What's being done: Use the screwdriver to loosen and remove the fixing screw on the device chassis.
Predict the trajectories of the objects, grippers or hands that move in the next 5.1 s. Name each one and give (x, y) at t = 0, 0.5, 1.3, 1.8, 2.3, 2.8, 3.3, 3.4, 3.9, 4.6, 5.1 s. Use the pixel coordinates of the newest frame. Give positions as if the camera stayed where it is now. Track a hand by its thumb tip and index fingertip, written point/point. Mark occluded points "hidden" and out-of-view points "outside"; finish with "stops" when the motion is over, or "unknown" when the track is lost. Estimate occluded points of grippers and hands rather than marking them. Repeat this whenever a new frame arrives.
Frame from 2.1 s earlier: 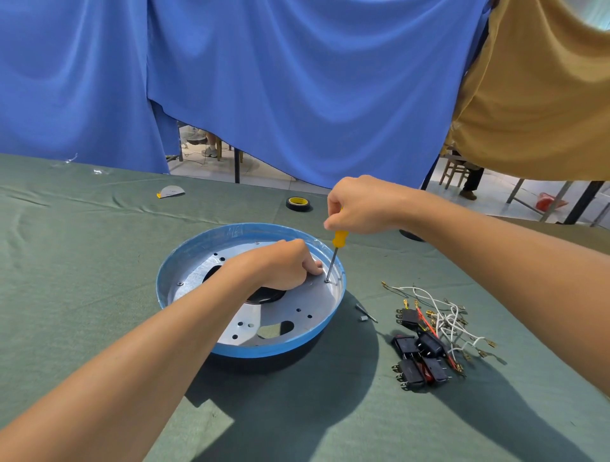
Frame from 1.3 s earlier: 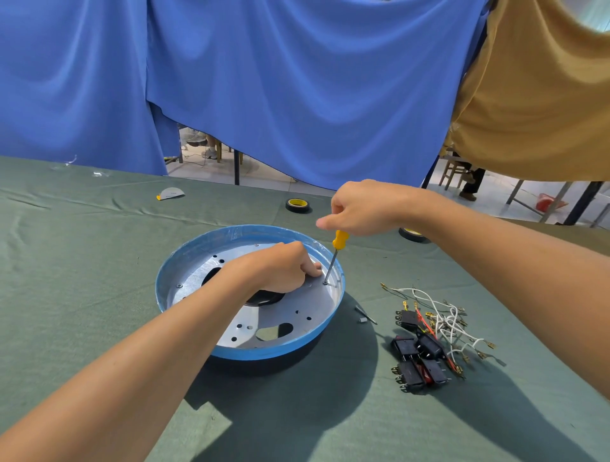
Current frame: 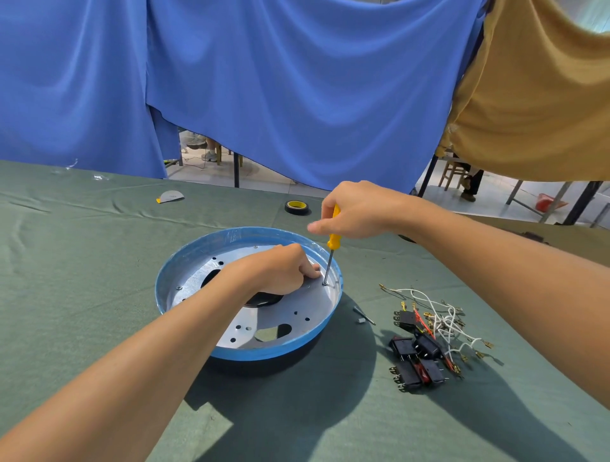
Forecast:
right hand: (309, 223)/(330, 229) (312, 212)/(347, 224) (313, 217)/(346, 227) (320, 226)/(331, 231) (318, 228)/(323, 233) (325, 234)/(333, 236) (329, 240)/(339, 236) (328, 243)/(339, 238) (336, 248)/(338, 238) (304, 227)/(348, 237) (306, 222)/(349, 226)

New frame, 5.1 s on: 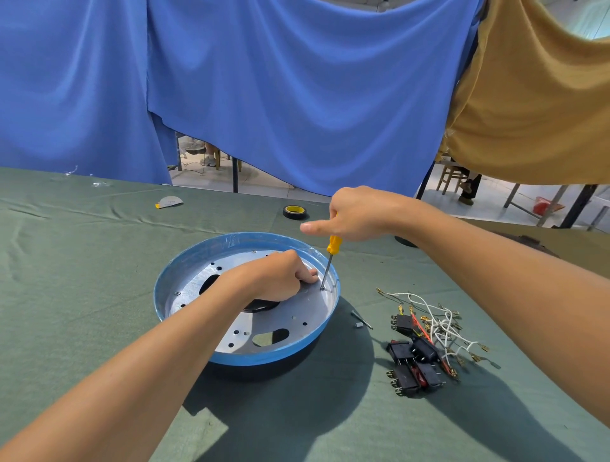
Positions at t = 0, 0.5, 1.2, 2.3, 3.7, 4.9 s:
right hand: (304, 228)/(346, 231) (302, 225)/(334, 231) (312, 230)/(338, 239) (317, 237)/(347, 244) (319, 240)/(330, 241) (323, 236)/(342, 240)

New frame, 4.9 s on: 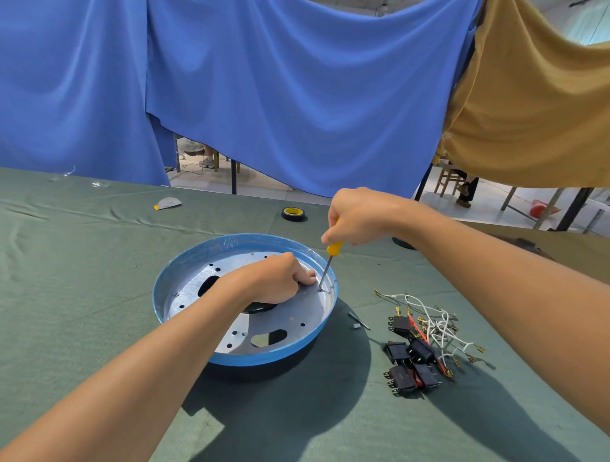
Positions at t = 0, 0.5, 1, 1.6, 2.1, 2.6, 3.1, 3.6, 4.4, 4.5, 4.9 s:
left hand: (295, 277)/(319, 278) (296, 277)/(320, 278) (295, 277)/(319, 278) (315, 286)/(319, 287) (306, 278)/(321, 282) (301, 276)/(320, 284) (311, 281)/(320, 287) (322, 281)/(323, 282) stops
right hand: (321, 237)/(339, 242) (320, 240)/(329, 236) (313, 233)/(322, 236) (313, 228)/(337, 236) (330, 233)/(332, 234) (320, 227)/(350, 233) (323, 231)/(328, 234) (321, 242)/(321, 236) (329, 242)/(326, 237) (328, 242)/(324, 239) (313, 229)/(347, 237)

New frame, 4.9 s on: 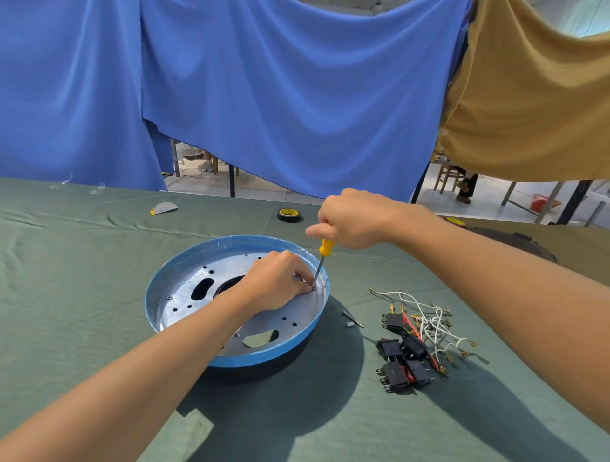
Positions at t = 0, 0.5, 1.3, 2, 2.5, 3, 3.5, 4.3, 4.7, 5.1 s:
left hand: (310, 281)/(315, 285) (313, 278)/(314, 283) (299, 277)/(313, 282) (285, 274)/(311, 282) (294, 276)/(312, 284) (295, 277)/(314, 286) (285, 272)/(317, 288) (294, 274)/(318, 285) stops
right hand: (303, 229)/(338, 236) (316, 240)/(320, 240) (305, 241)/(336, 245) (313, 247)/(338, 252) (316, 253)/(314, 253) (308, 180)/(331, 217) (311, 176)/(323, 211) (312, 240)/(328, 243) (314, 255)/(318, 249) (317, 241)/(340, 250)

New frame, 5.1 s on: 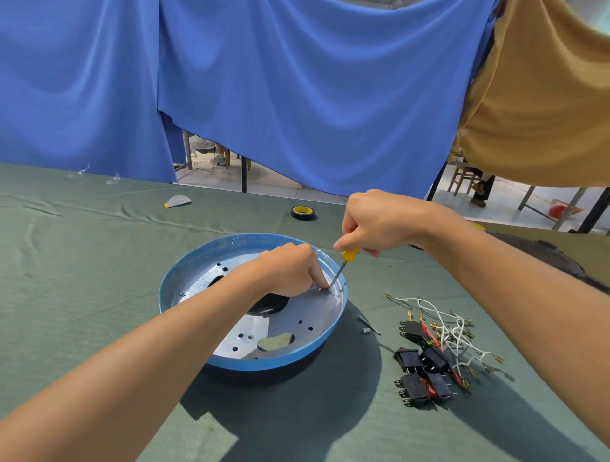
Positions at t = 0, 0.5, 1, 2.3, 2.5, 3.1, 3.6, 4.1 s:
yellow-handled screwdriver: (349, 255) (347, 252) (347, 257) (373, 246) (376, 244) (353, 274) (358, 283) (359, 282)
left hand: (309, 275)/(333, 287) (308, 275)/(333, 289) (310, 276)/(333, 289) (328, 291)/(328, 286) (326, 287)/(333, 289) (337, 281)/(329, 280) (334, 282)/(325, 280) (339, 276)/(324, 275)
right hand: (336, 243)/(360, 253) (335, 259)/(343, 252) (331, 250)/(353, 257) (368, 253)/(362, 245) (369, 248)/(370, 243) (350, 271)/(348, 278) (354, 278)/(353, 286) (355, 278)/(355, 287)

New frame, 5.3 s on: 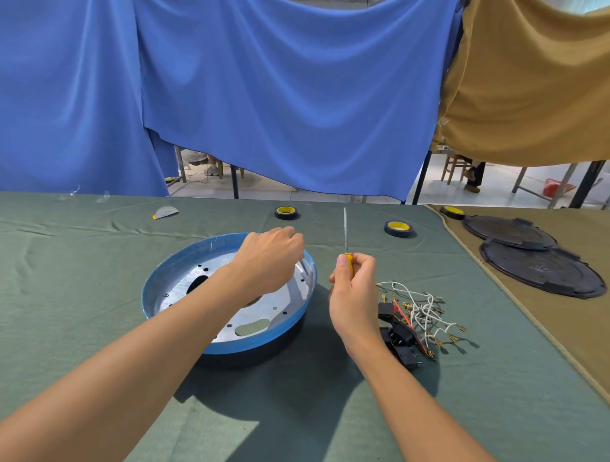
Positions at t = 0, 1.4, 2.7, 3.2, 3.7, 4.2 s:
yellow-handled screwdriver: (348, 256) (364, 281) (344, 245) (315, 242) (302, 252) (297, 234)
round blue device chassis: (230, 291) (231, 291) (230, 291) (230, 288) (229, 281) (223, 275)
long metal screw: (305, 269) (349, 304) stops
left hand: (297, 252)/(297, 243) (304, 341)/(272, 298) (284, 333)/(273, 303) (284, 331)/(274, 301) (279, 324)/(257, 305) (276, 309)/(236, 292)
right hand: (342, 252)/(341, 258) (366, 285)/(369, 298) (327, 247)/(333, 238) (310, 231)/(306, 215) (290, 247)/(288, 229) (290, 225)/(287, 207)

